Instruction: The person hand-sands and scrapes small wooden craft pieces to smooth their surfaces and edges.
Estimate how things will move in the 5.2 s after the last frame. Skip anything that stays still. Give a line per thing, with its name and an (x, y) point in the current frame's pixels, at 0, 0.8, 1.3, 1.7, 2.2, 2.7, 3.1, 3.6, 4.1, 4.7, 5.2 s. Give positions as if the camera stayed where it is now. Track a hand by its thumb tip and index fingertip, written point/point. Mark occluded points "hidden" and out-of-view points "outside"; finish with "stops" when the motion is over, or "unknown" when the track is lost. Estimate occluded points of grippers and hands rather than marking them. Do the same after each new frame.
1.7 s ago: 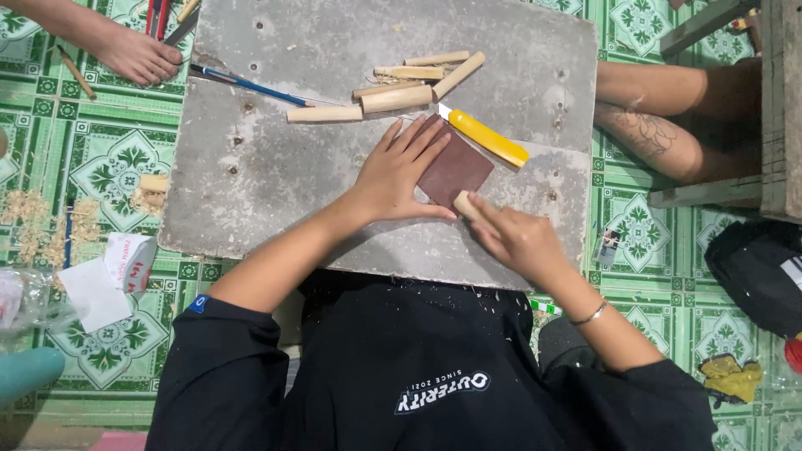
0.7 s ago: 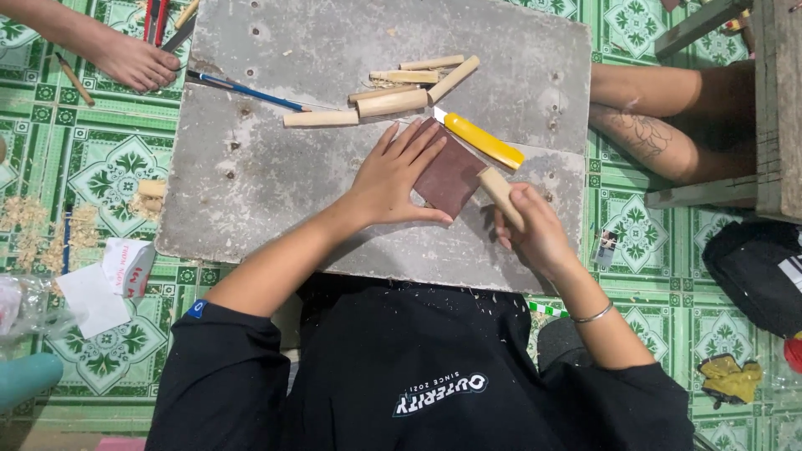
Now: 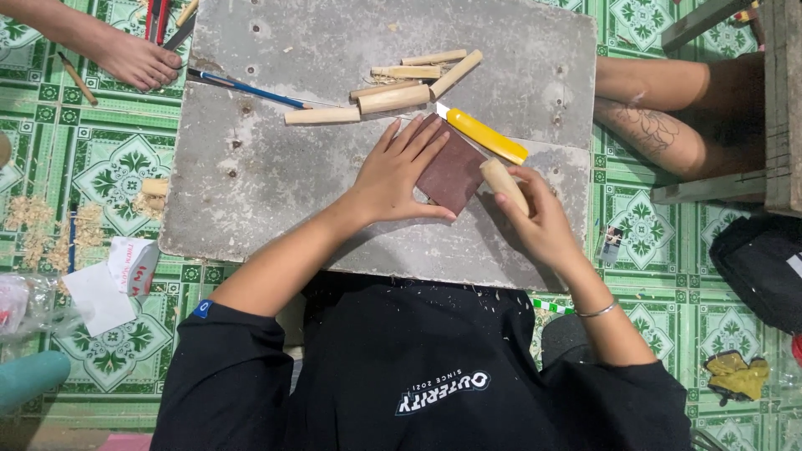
thick pale wooden dowel piece: (506, 189) (489, 186) (498, 173) (474, 188) (470, 186) (484, 176) (468, 200) (502, 181) (516, 173) (489, 188) (480, 199)
right hand: (500, 197)/(504, 169) (487, 200)/(483, 161) (492, 190)/(493, 153) (474, 201)/(469, 163) (469, 200)/(462, 164) (476, 191)/(471, 158) (470, 211)/(463, 174) (519, 174)/(496, 172) (517, 174)/(518, 157) (485, 199)/(492, 166) (488, 207)/(474, 173)

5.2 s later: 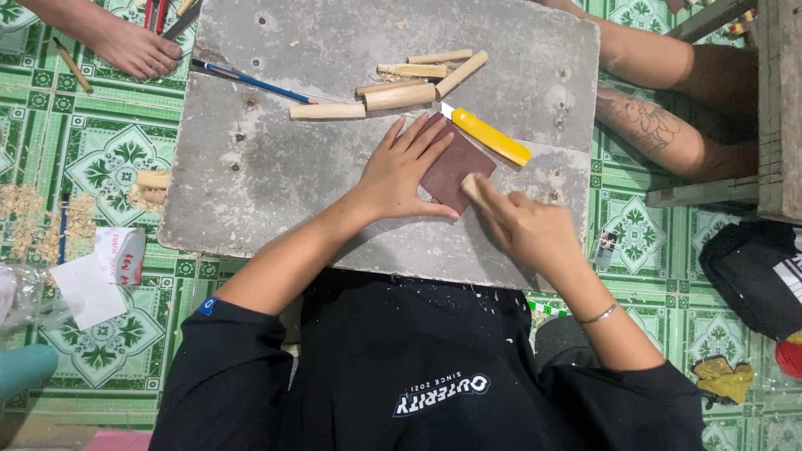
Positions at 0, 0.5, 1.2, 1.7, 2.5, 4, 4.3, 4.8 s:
thick pale wooden dowel piece: (484, 200) (481, 203) (507, 181) (507, 180) (478, 188) (482, 200) (520, 169) (514, 182)
right hand: (491, 208)/(478, 174) (488, 211)/(473, 179) (519, 180)/(510, 168) (520, 175)/(495, 165) (478, 196)/(465, 164) (482, 205)/(471, 179) (512, 187)/(522, 146) (529, 176)/(503, 168)

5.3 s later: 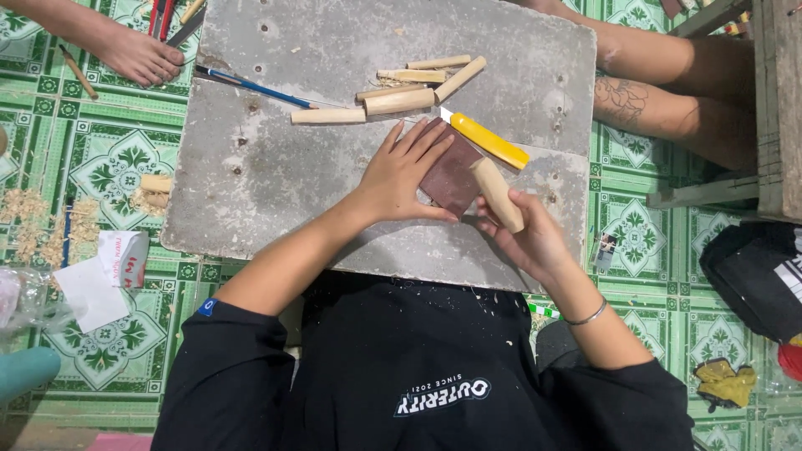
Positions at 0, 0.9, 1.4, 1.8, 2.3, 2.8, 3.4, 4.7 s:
thick pale wooden dowel piece: (497, 195) (493, 190) (489, 204) (488, 207) (493, 217) (487, 201) (487, 213) (528, 215)
right hand: (514, 191)/(483, 189) (485, 205)/(486, 170) (487, 215)/(484, 182) (489, 217)/(487, 185) (494, 229)/(488, 198) (491, 209)/(488, 180) (489, 221)/(485, 195) (544, 201)/(507, 192)

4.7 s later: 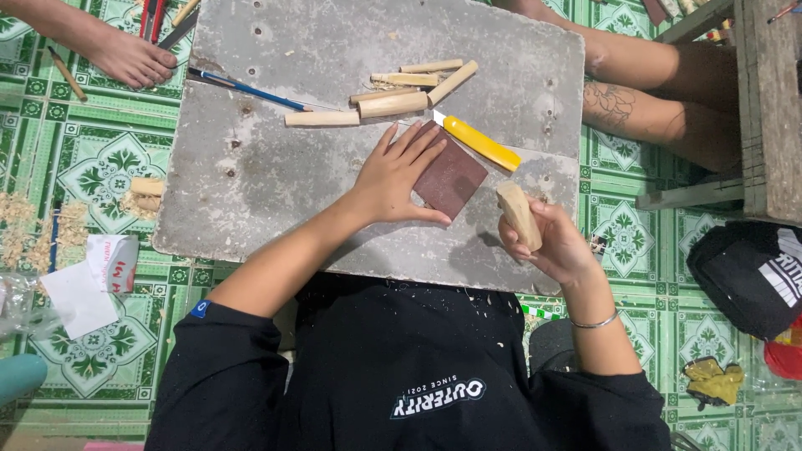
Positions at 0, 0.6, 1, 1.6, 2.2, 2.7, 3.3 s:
thick pale wooden dowel piece: (519, 217) (498, 203) (477, 206) (474, 227) (480, 195) (465, 216) (501, 213)
right hand: (534, 203)/(498, 194) (495, 201)/(496, 175) (472, 219)/(475, 191) (474, 229)/(477, 204) (471, 209)/(480, 181) (461, 219)/(470, 194) (515, 191)/(482, 207)

